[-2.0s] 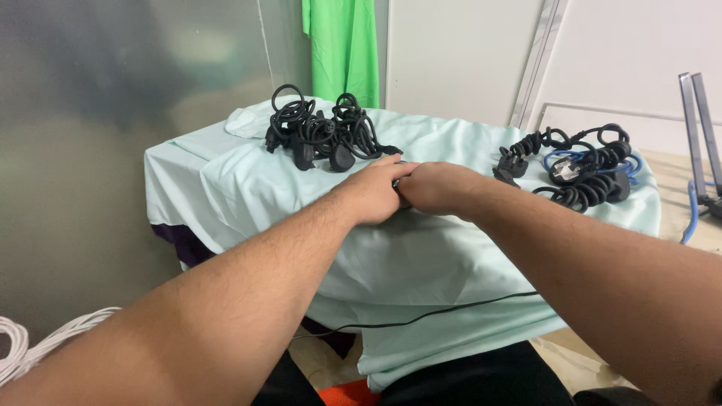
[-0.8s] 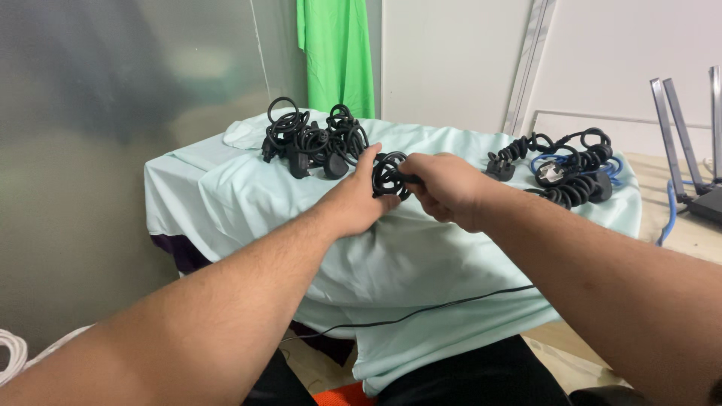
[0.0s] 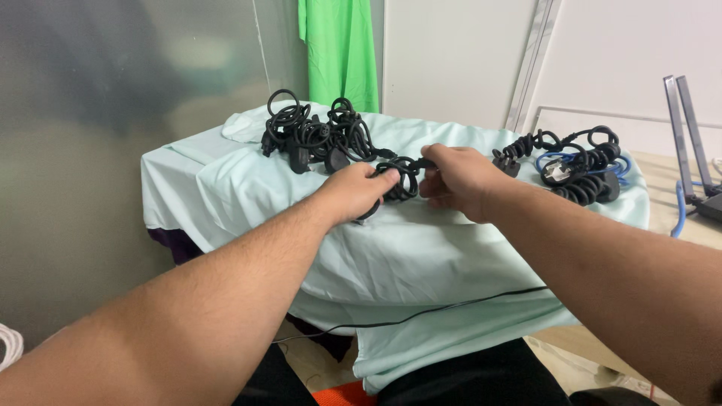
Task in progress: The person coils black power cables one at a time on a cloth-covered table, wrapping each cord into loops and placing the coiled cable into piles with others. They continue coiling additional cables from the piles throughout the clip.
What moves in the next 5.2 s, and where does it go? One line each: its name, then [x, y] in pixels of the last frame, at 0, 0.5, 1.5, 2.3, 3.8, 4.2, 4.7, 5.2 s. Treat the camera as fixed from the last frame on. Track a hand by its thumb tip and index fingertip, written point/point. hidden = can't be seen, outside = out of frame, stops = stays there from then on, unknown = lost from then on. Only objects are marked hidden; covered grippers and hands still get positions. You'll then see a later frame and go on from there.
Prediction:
black power cable coiled in loops: [396, 180] [370, 167] [396, 188] [395, 178] [384, 129] [385, 115] [406, 106] [389, 114]
left hand: [396, 175]/[383, 192] [387, 164]/[378, 166] [400, 193]/[390, 194] [393, 170]/[396, 170] [383, 115]/[394, 137] [385, 137]/[386, 130] [392, 131]/[386, 123] [414, 164]/[412, 155]
right hand: [425, 151]/[428, 170] [412, 145]/[399, 163] [411, 170]/[411, 170] [414, 166]/[403, 170] [399, 164]/[393, 122] [407, 167]/[402, 121] [409, 181]/[411, 130] [449, 173]/[450, 146]

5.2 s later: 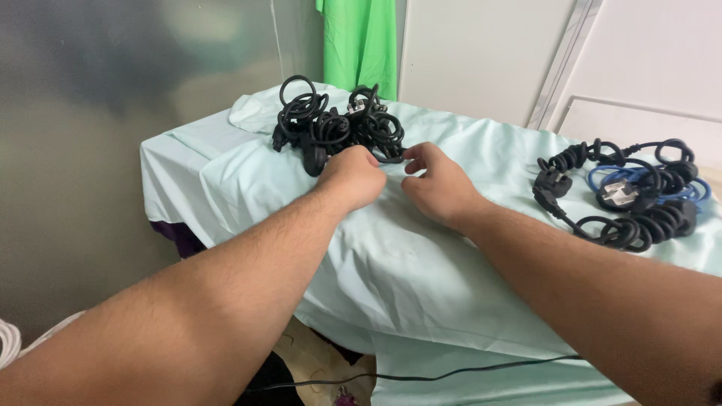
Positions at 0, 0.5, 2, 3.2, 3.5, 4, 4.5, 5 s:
spiral-wrapped black power cable with three-pin plug: [645, 227] [645, 227] [377, 179] [362, 189] [362, 193] [360, 204] [354, 214] [359, 228]
left hand: [374, 177]/[373, 166] [422, 200]/[422, 187] [400, 200]/[397, 180] [361, 161]/[360, 173] [358, 179]/[361, 174] [365, 168]/[370, 174] [362, 186]/[377, 178] [376, 202]/[393, 186]
right hand: [410, 184]/[410, 155] [461, 184]/[461, 159] [399, 162]/[388, 156] [430, 182]/[431, 160] [416, 182]/[411, 170] [437, 173]/[420, 159] [437, 156]/[396, 177] [428, 181]/[396, 183]

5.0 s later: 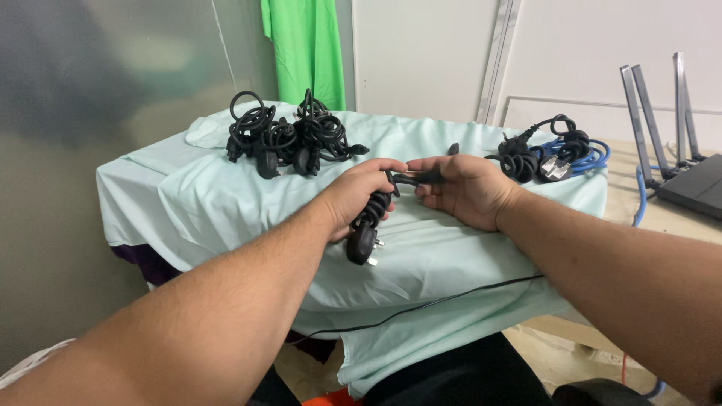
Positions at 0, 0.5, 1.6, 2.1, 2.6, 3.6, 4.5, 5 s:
spiral-wrapped black power cable with three-pin plug: [373, 208] [378, 214] [373, 198] [376, 200] [379, 194] [382, 195] [368, 186] [366, 192]
left hand: [388, 185]/[405, 172] [405, 191]/[415, 184] [384, 171]/[394, 176] [391, 174]/[400, 171] [382, 162]/[384, 174] [393, 164]/[382, 153] [377, 160]/[376, 176] [382, 166]/[377, 169]
right hand: [440, 166]/[408, 168] [433, 149]/[414, 172] [439, 143]/[410, 166] [433, 160]/[420, 176] [426, 167]/[421, 177] [430, 178]/[428, 166] [434, 139]/[432, 141] [417, 153]/[418, 177]

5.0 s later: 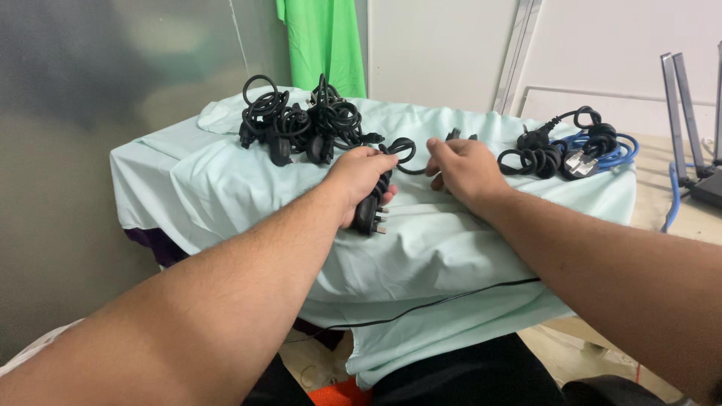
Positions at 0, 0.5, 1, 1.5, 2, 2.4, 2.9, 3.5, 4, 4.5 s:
spiral-wrapped black power cable with three-pin plug: [379, 184] [386, 195] [386, 190] [389, 196] [384, 190] [387, 196] [386, 194] [388, 196] [385, 188] [387, 205]
left hand: [396, 158]/[391, 161] [416, 180]/[414, 181] [400, 170]/[403, 179] [414, 175]/[410, 186] [397, 172]/[399, 182] [407, 171]/[404, 172] [403, 176]/[404, 184] [413, 177]/[414, 187] [392, 175]/[390, 178] [405, 191]/[405, 187]
right hand: [432, 145]/[433, 169] [438, 156]/[436, 160] [465, 141]/[465, 142] [431, 163]/[425, 166] [461, 136]/[466, 141] [422, 161]/[424, 178] [465, 135]/[468, 136] [440, 142]/[433, 160] [419, 150]/[430, 166] [403, 168]/[423, 154]

